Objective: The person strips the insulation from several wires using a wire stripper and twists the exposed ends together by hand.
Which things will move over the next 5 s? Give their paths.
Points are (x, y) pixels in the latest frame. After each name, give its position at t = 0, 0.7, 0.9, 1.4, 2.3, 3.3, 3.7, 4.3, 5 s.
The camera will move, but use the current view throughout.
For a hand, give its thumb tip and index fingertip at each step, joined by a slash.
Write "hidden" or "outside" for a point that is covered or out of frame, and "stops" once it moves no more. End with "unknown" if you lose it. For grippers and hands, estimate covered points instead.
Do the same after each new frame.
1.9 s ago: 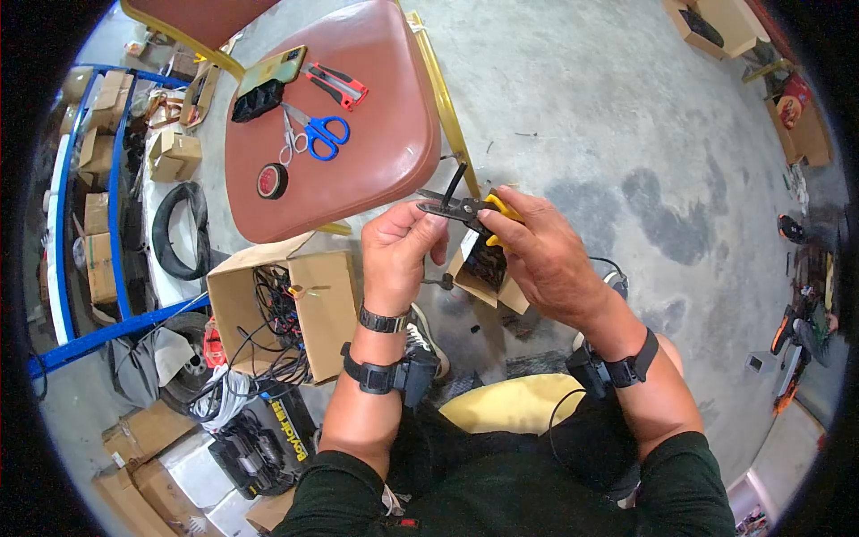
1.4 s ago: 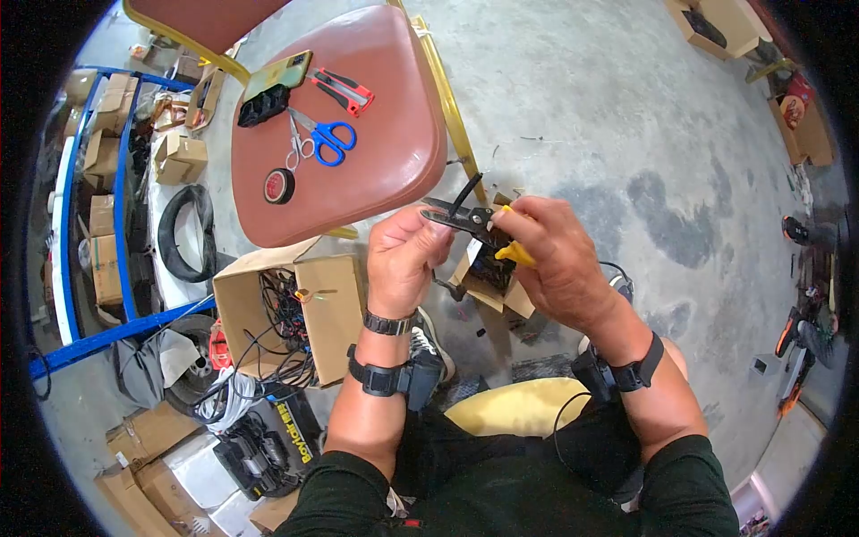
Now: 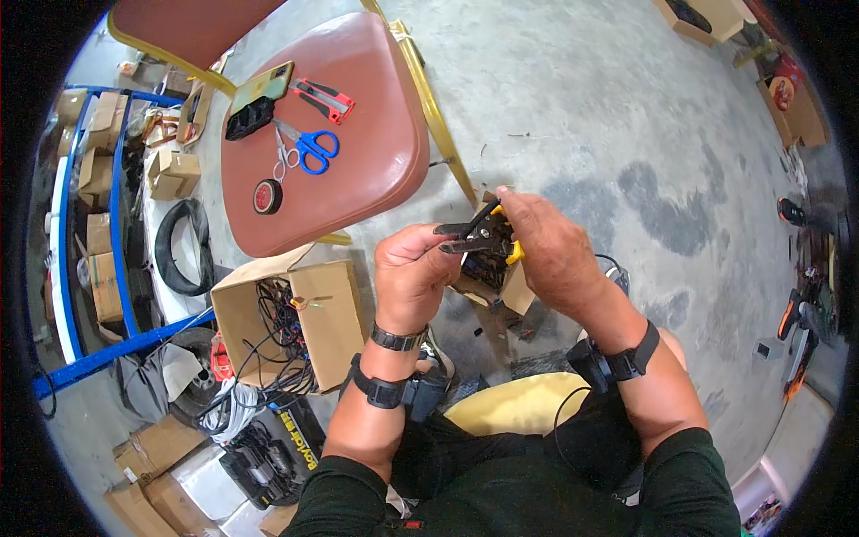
black multi-core cable: (463, 235) (449, 220) (445, 218) (463, 244) (459, 241) (467, 264) (454, 246) (464, 262) (441, 224)
left hand: (448, 246)/(454, 239) (441, 228)/(446, 233) (440, 226)/(441, 228) (449, 249)/(457, 246) (451, 254)/(452, 248) (456, 272)/(464, 264) (448, 257)/(452, 253) (454, 271)/(461, 260) (438, 233)/(442, 238)
right hand: (522, 238)/(508, 192) (521, 240)/(521, 226) (514, 247)/(516, 232) (521, 227)/(512, 198) (516, 232)/(510, 213) (514, 231)/(505, 211) (516, 233)/(520, 222) (511, 237)/(499, 207) (499, 251)/(508, 226)

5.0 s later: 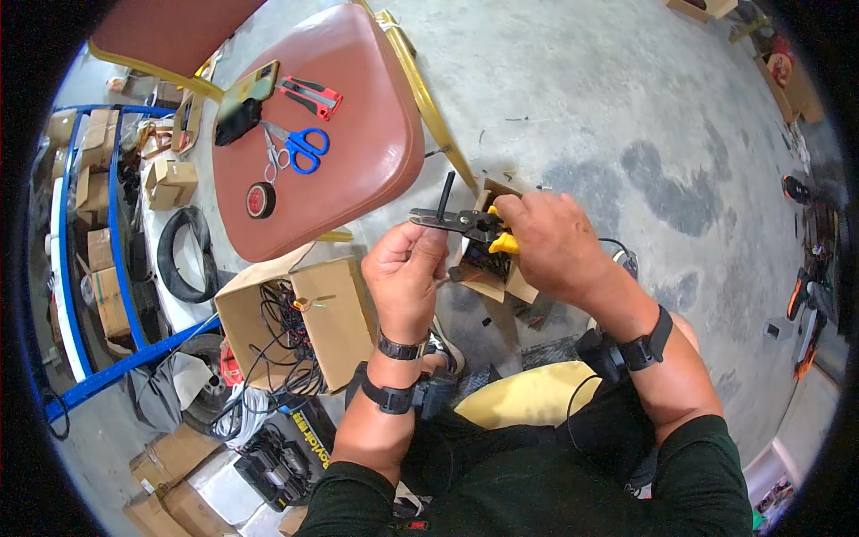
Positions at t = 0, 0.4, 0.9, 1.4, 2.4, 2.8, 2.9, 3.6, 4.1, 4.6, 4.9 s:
yellow-handled wire stripper: (481, 226) (492, 240) stops
black multi-core cable: (439, 217) (457, 224) (467, 223) stops
left hand: (436, 227)/(442, 232) (449, 234)/(456, 236) (469, 235)/(467, 227) (461, 234)/(466, 236) (462, 234)/(466, 232) (469, 237)/(471, 234) (469, 238)/(470, 235) (465, 236)/(466, 235) (468, 237)/(466, 234) stops
right hand: (503, 242)/(511, 215) (488, 272)/(491, 218) (494, 267)/(497, 206) (494, 278)/(491, 213) (491, 267)/(491, 212) (493, 268)/(492, 214) (493, 269)/(493, 216) (492, 263)/(492, 223) (503, 253)/(494, 204) (496, 258)/(491, 207) (495, 259)/(492, 207)

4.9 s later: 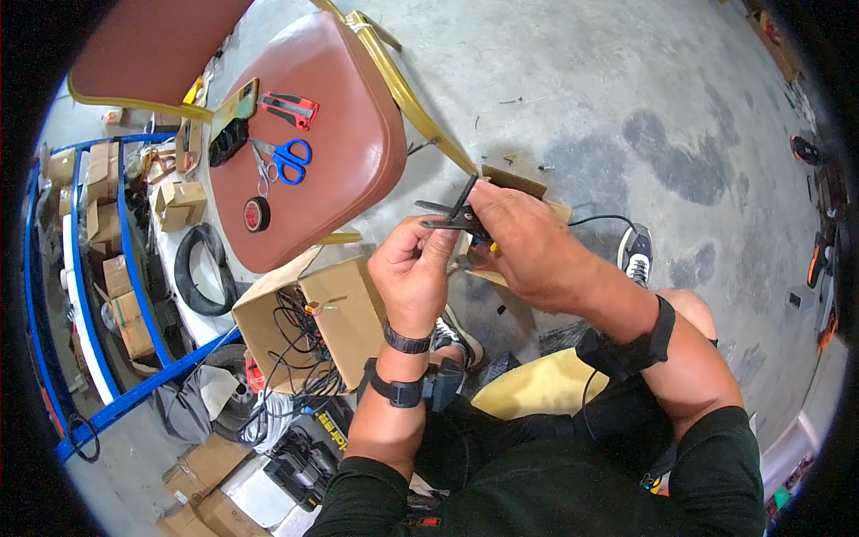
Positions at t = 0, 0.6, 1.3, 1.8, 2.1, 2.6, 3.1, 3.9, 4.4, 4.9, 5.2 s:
yellow-handled wire stripper: (476, 227) (475, 229) (477, 229) (475, 226) (471, 230) (475, 235) (477, 256) (456, 316) (460, 359) (496, 395) (515, 398)
black multi-core cable: (451, 217) (446, 218) (449, 217) (448, 217) (442, 221) (445, 223) (449, 258) (400, 288) (363, 362) (404, 417) (408, 420)
left hand: (448, 225)/(445, 222) (443, 227)/(441, 223) (449, 229)/(442, 221) (447, 227)/(446, 226) (438, 233)/(450, 234) (443, 237)/(452, 239) (458, 264)/(453, 260) (363, 266)/(363, 247) (294, 311)/(308, 309) (318, 355)/(329, 360) (307, 360)/(320, 358)
right hand: (484, 249)/(474, 196) (484, 247)/(472, 199) (491, 243)/(476, 197) (493, 240)/(484, 218) (490, 238)/(484, 224) (475, 256)/(485, 227) (469, 281)/(463, 241) (458, 335)/(443, 312) (456, 397)/(445, 384) (472, 451)/(462, 435) (488, 465)/(482, 447)

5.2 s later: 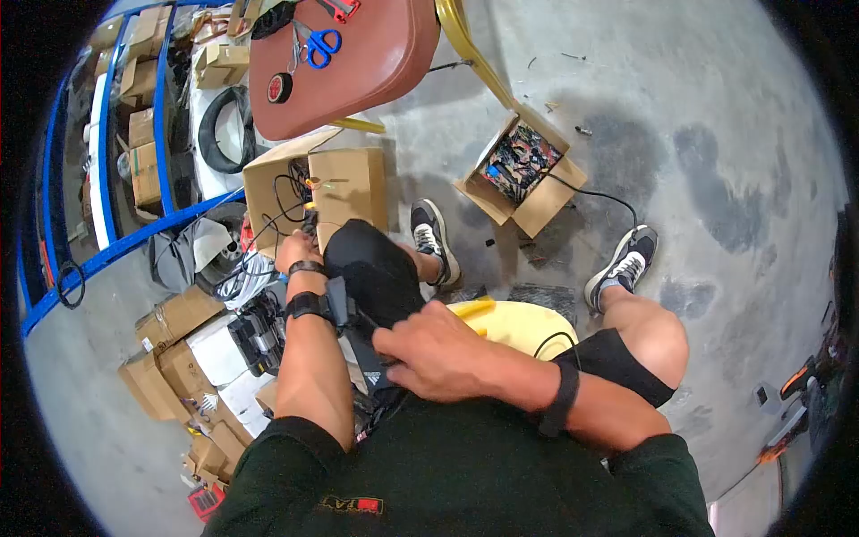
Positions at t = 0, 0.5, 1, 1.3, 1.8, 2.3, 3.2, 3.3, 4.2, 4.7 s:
yellow-handled wire stripper: (443, 322) (457, 280) (428, 280) (426, 283) (471, 267) (482, 277) (433, 215) (411, 204) (480, 182) (547, 149)
black multi-core cable: (354, 309) (313, 252) (281, 268) (279, 274) (340, 228) (424, 260) (400, 227) (380, 216) (461, 190) (487, 170)
left hand: (292, 229)/(303, 231) (231, 204)/(245, 200) (188, 225)/(198, 216) (189, 238)/(198, 231) (289, 208)/(296, 216) (432, 254)/(447, 237) (440, 255)/(451, 217) (417, 240)/(432, 204) (485, 203)/(487, 186) (474, 180)/(493, 181)
right hand: (394, 373)/(396, 354) (433, 273)/(438, 256) (400, 275)/(398, 258) (401, 281)/(397, 264) (448, 245)/(437, 212) (447, 254)/(434, 224) (480, 146)/(449, 150) (433, 183)/(434, 169) (441, 198)/(450, 170) (507, 149)/(516, 122)

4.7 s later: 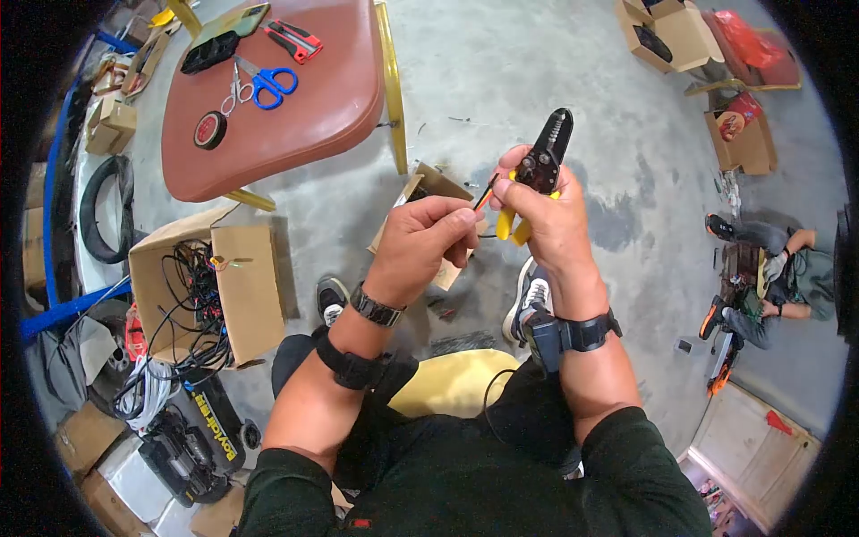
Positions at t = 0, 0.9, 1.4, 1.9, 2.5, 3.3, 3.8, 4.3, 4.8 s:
yellow-handled wire stripper: (536, 179) (505, 150) (507, 149) (508, 156) (504, 157) (503, 158) (487, 168) (515, 159) (487, 179)
black multi-core cable: (479, 204) (440, 166) (458, 175) (458, 182) (475, 187) (461, 190) (447, 186) (451, 185) (426, 170)
left hand: (469, 214)/(478, 215) (436, 173)/(443, 170) (454, 185)/(457, 183) (455, 190)/(455, 176) (462, 210)/(471, 186) (458, 201)/(468, 201) (447, 195)/(452, 189) (452, 198)/(454, 195) (428, 176)/(430, 176)
right hand: (504, 182)/(504, 161) (475, 152)/(476, 139) (479, 151)/(479, 139) (479, 162)/(478, 146) (476, 163)/(473, 151) (477, 161)/(473, 150) (461, 169)/(460, 165) (478, 163)/(483, 148) (466, 182)/(461, 169)

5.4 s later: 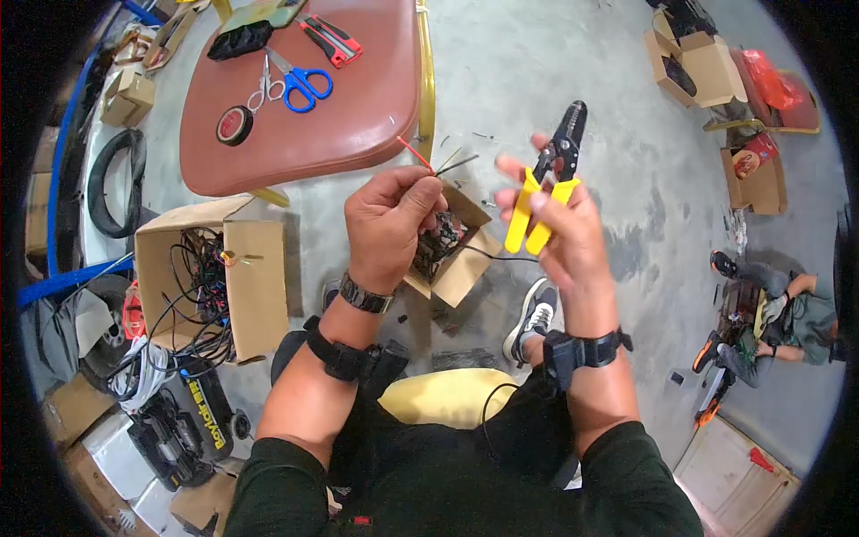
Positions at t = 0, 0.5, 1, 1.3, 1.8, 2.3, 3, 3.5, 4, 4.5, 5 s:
yellow-handled wire stripper: (553, 175) (477, 200) (465, 206) (465, 208) (456, 214) (455, 218) (469, 215) stops
black multi-core cable: (435, 173) (417, 162) (421, 165) (431, 168) (430, 169) (432, 173) (425, 185) (425, 180) (426, 181) (431, 183) (432, 185)
left hand: (433, 181)/(435, 178) (413, 169)/(415, 164) (420, 171)/(419, 163) (428, 175)/(424, 169) (429, 176)/(424, 171) (428, 183)/(423, 175) (426, 195)/(429, 172) (427, 192)/(428, 170) (431, 194)/(431, 174) (438, 192)/(428, 185) (435, 193)/(432, 182)
right hand: (534, 191)/(534, 145) (471, 234)/(456, 205) (463, 242)/(448, 221) (462, 246)/(448, 229) (457, 254)/(441, 242) (455, 264)/(452, 222) (491, 236)/(499, 179) (488, 234)/(497, 179) (485, 238)/(498, 180) stops

